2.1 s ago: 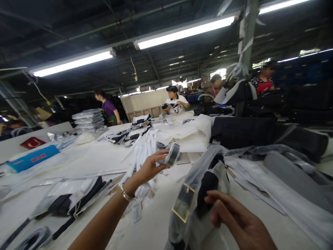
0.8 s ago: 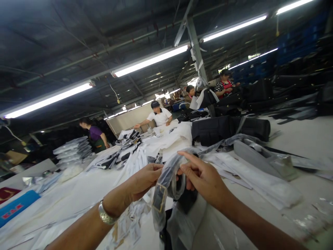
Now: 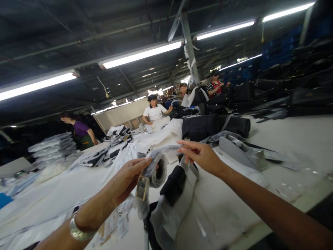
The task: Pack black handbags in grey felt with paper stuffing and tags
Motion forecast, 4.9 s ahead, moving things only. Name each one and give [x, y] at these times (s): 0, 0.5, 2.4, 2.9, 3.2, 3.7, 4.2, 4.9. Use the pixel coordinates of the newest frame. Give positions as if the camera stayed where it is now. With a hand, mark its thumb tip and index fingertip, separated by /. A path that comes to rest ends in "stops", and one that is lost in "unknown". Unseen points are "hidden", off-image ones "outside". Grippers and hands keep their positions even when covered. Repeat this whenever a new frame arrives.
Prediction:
black handbag with wrapped handle: [171, 201] [154, 200] [146, 213] [149, 217] [150, 215] [148, 213] [146, 213] [153, 206]
coiled strap in plastic: [157, 170] [149, 166] [145, 172] [151, 168] [152, 164] [152, 166] [152, 165] [153, 164]
white paper strip: [219, 169] [211, 169] [140, 170] [145, 182] [142, 178] [142, 177] [141, 172] [142, 170]
left hand: [152, 159]/[157, 166] [146, 161]/[148, 161] [146, 175]/[138, 188] [146, 174]/[147, 180] [146, 171]/[131, 152] [145, 171]/[144, 158] [146, 173]/[143, 170] [141, 171]/[145, 166]
right hand: [183, 149]/[178, 143] [219, 175]/[220, 175] [150, 181]/[150, 181] unknown

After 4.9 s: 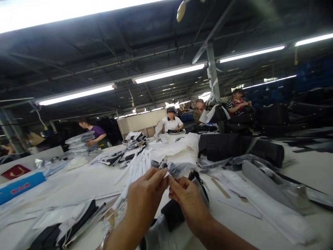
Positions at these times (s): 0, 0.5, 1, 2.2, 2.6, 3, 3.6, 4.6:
black handbag with wrapped handle: [172, 215] [177, 213] [178, 213] [183, 207] [178, 211] [175, 219] [175, 221] [177, 233]
coiled strap in plastic: [177, 172] [176, 170] [175, 172] [166, 174] [170, 171] [179, 173] [178, 176] [181, 176]
white paper strip: [168, 175] [170, 175] [169, 177] [166, 175] [168, 175] [174, 178] [172, 183] [179, 180]
piece of clear tape: hidden hidden hidden [313, 205] [266, 194] [179, 181] [177, 186] hidden
left hand: [165, 176]/[168, 172] [162, 188]/[167, 169] [174, 177]/[170, 174] [171, 174]/[163, 174] [173, 176]/[169, 176] [178, 183]/[174, 179] [177, 185]/[175, 181] [175, 197]/[157, 167]
right hand: [169, 176]/[173, 188] [172, 177]/[168, 182] [181, 182]/[178, 183] [311, 195]/[312, 200] [271, 198]/[270, 201] [180, 183]/[180, 189] [175, 184]/[180, 193] [180, 174]/[191, 157]

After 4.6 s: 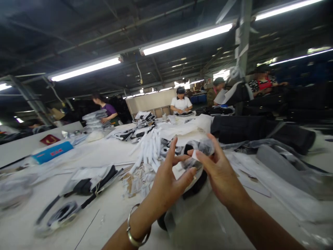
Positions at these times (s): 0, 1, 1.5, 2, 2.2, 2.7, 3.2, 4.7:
black handbag with wrapped handle: [193, 198] [208, 188] [213, 185] [213, 185] [213, 185] [213, 185] [213, 185] [221, 185]
hang tag with string: hidden [132, 184] [128, 186] [116, 168] [149, 153] [209, 167] [239, 179] [262, 213]
left hand: [191, 170]/[173, 141] [125, 188]/[123, 188] [123, 188]/[120, 188] [120, 150]/[120, 150] [140, 135]/[142, 134] [188, 133]/[189, 135] [216, 150]/[211, 161] [224, 181]/[226, 171]

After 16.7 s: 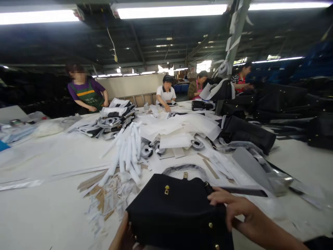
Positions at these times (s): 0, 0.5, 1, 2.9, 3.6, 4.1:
black handbag with gold clasp: [177, 212] [182, 225] [185, 225] stops
white wrapping sheet: [200, 125] [200, 125] [200, 125] [200, 125] [193, 118] [201, 165]
left hand: [128, 206]/[135, 202] [139, 230]/[138, 210] outside/[184, 229] unknown
right hand: [225, 212]/[229, 226] outside/[200, 229] outside/[195, 226] [200, 134]/[200, 130] [203, 119]/[200, 116] [200, 189]/[190, 184]

